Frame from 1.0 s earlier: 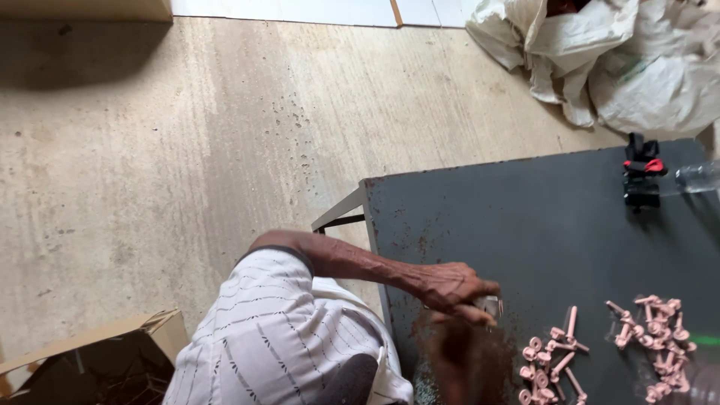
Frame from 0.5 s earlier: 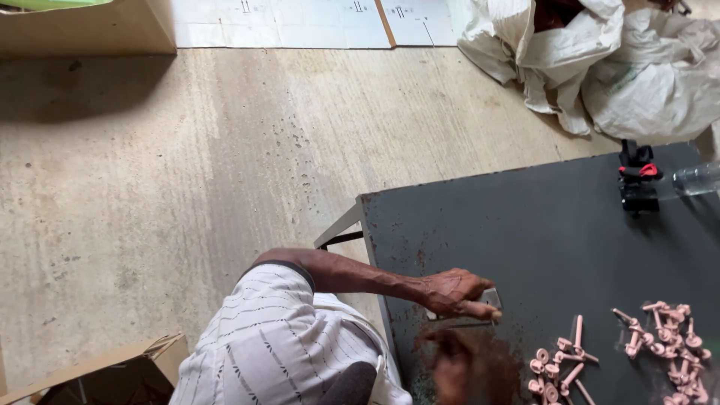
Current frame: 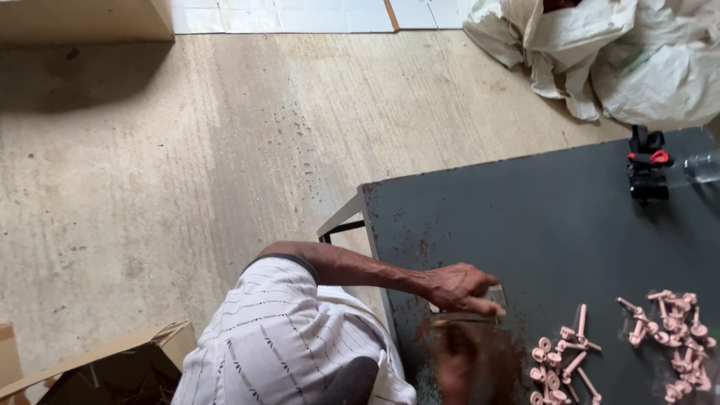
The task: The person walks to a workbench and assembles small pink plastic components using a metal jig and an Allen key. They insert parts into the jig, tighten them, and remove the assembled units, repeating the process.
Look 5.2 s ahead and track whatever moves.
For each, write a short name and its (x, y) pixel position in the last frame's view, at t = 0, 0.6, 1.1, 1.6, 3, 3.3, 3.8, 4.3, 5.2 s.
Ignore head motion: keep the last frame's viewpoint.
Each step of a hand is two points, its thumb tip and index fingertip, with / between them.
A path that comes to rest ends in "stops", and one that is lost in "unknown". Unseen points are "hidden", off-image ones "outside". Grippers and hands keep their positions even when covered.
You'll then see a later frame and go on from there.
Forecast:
metal jig block: (477, 299) (483, 318) (475, 347) (489, 342) (480, 362) (475, 358) (460, 336) (456, 332) (470, 358)
metal Allen key: (466, 321) (540, 338) (547, 395) (517, 386) hidden outside outside (520, 393) (520, 393)
small metal socket piece: hidden (497, 342) (490, 375) (503, 364) (490, 388) (499, 390) hidden hidden hidden
left hand: (493, 313)/(487, 301) (492, 328)/(489, 308) (490, 365)/(485, 346) (504, 361)/(500, 342) (490, 378)/(486, 358) (492, 376)/(485, 347) (476, 348)/(468, 327) (473, 345)/(457, 334) (487, 365)/(472, 352)
right hand: (472, 317)/(469, 321) (527, 379)/(521, 380) outside/(519, 401) (484, 398)/(478, 401) outside outside outside outside (476, 372)/(478, 365)

